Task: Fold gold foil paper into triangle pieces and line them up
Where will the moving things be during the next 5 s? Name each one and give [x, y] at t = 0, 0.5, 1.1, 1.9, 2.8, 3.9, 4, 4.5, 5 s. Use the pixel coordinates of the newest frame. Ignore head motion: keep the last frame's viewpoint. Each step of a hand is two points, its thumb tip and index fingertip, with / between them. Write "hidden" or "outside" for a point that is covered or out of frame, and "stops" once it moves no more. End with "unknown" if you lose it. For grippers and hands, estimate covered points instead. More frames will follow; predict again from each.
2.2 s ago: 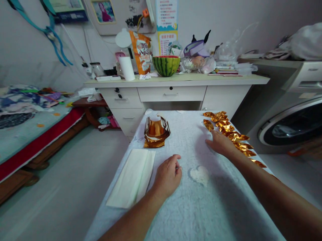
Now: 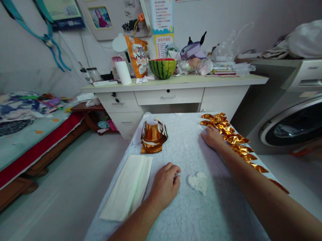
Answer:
left hand: [176, 178]/[181, 176] [176, 179]/[181, 176] [179, 206]/[180, 201] [161, 134]/[159, 131] [160, 138]/[160, 134] [158, 136]/[158, 133] [160, 137]/[159, 134] [161, 140]/[160, 137] unknown
right hand: [202, 133]/[206, 131] [200, 134]/[206, 130] [195, 166]/[196, 154] [195, 162]/[196, 153] stops

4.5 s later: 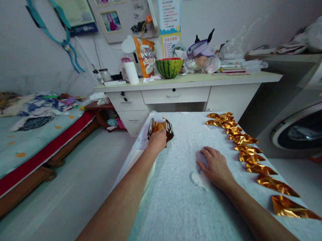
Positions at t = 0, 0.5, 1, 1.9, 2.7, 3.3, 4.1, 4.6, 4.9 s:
gold foil sheet with white back: hidden hidden hidden [159, 130] [159, 132] [162, 135] [167, 136] [171, 138] [183, 139]
right hand: [200, 160]/[200, 152] [200, 160]/[200, 152] [200, 160]/[200, 152] [200, 160]/[201, 152] [166, 135]/[171, 121] [174, 133]/[171, 127] [179, 137]/[175, 136] [184, 135]/[180, 137] [197, 141]/[196, 150]

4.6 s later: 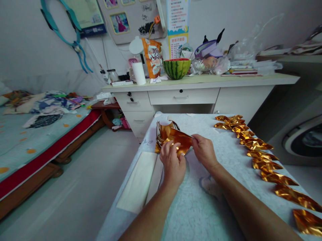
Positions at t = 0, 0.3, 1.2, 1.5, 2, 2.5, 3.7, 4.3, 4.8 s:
gold foil sheet with white back: [179, 141] [191, 142] [201, 153] [203, 150] [207, 150] [204, 155] [203, 158] [205, 153] [217, 152]
curled gold foil sheet: hidden hidden [193, 160] [194, 160] [192, 158] [192, 159] [189, 154] [191, 155] [199, 155]
left hand: [179, 155]/[180, 145] [185, 157]/[179, 144] [186, 162]/[186, 149] [186, 161]/[184, 148] [181, 160]/[182, 147] [183, 158]/[186, 150] [186, 157]/[184, 151] [192, 161]/[186, 149] [188, 157]/[194, 142]
right hand: [192, 138]/[188, 140] [207, 145]/[205, 155] [217, 152]/[213, 152] [219, 151]/[215, 154] [223, 150]/[219, 150] [218, 150]/[215, 152] [217, 154]/[214, 153] [218, 153]/[213, 153] unknown

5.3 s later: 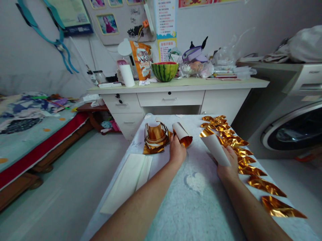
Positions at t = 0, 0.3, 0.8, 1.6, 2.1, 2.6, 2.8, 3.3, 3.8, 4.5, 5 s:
gold foil sheet with white back: [214, 147] [199, 148] [194, 159] [193, 177] [192, 165] [191, 171] [191, 174] [190, 175] [190, 177] [188, 173] [187, 172]
left hand: [180, 144]/[181, 135] [184, 150]/[181, 136] [180, 168]/[185, 160] [200, 215]/[199, 204] [186, 182]/[189, 170] [178, 180]/[181, 160] [175, 182]/[187, 168] [184, 185]/[187, 188] [180, 174]/[180, 177] [175, 168]/[176, 171] [174, 166]/[175, 169]
right hand: [219, 145]/[215, 147] [211, 149]/[209, 150] [202, 158]/[198, 154] [197, 166]/[190, 160] [203, 161]/[200, 160] [203, 176]/[201, 173] [203, 180]/[200, 176] [202, 181]/[198, 182] [198, 173]/[201, 182] [199, 168]/[200, 164] [199, 168]/[197, 169]

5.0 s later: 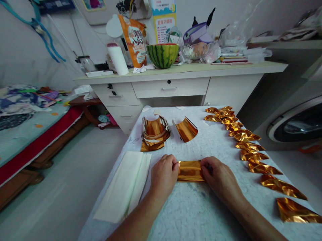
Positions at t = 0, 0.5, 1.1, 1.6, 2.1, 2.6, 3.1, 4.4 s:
gold foil sheet with white back: [191, 171] [193, 171] [193, 171] [193, 171] [193, 170] [196, 178] stops
left hand: [176, 164]/[176, 168] [190, 177]/[196, 178] [188, 179]/[194, 172] [187, 181]/[192, 171] [188, 180]/[191, 171] [191, 188]/[194, 180] [196, 190]/[195, 183] [189, 189]/[196, 179]
right hand: [204, 167]/[201, 167] [203, 167]/[200, 167] [203, 166]/[199, 165] [203, 165]/[199, 164] [203, 165]/[199, 165] [206, 170]/[204, 171] [205, 173]/[201, 172] [206, 173]/[205, 166]

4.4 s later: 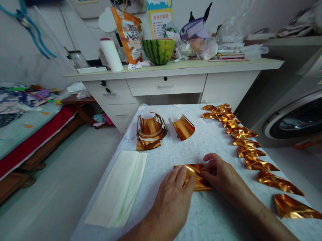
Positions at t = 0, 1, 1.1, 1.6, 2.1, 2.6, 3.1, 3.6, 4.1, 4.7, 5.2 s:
gold foil sheet with white back: [194, 176] [195, 176] [195, 176] [195, 176] [196, 176] [196, 176] [194, 177] [193, 181] [187, 180] [189, 181] [190, 181]
left hand: [186, 188]/[193, 178] [188, 189]/[194, 181] [188, 189]/[195, 182] [191, 190]/[194, 183] [192, 191]/[198, 178] [194, 191]/[198, 180] [190, 187]/[195, 183] [188, 188]/[196, 180] [180, 190]/[184, 181] [175, 193]/[184, 181] [174, 194]/[184, 180]
right hand: [203, 171]/[202, 164] [204, 170]/[206, 173] [204, 170]/[207, 170] [203, 170]/[201, 167] [203, 173]/[201, 167] [201, 174]/[201, 169] [201, 177]/[200, 168] [199, 177]/[196, 181] [193, 183]/[195, 181] [187, 189]/[195, 177] [209, 189]/[204, 170]

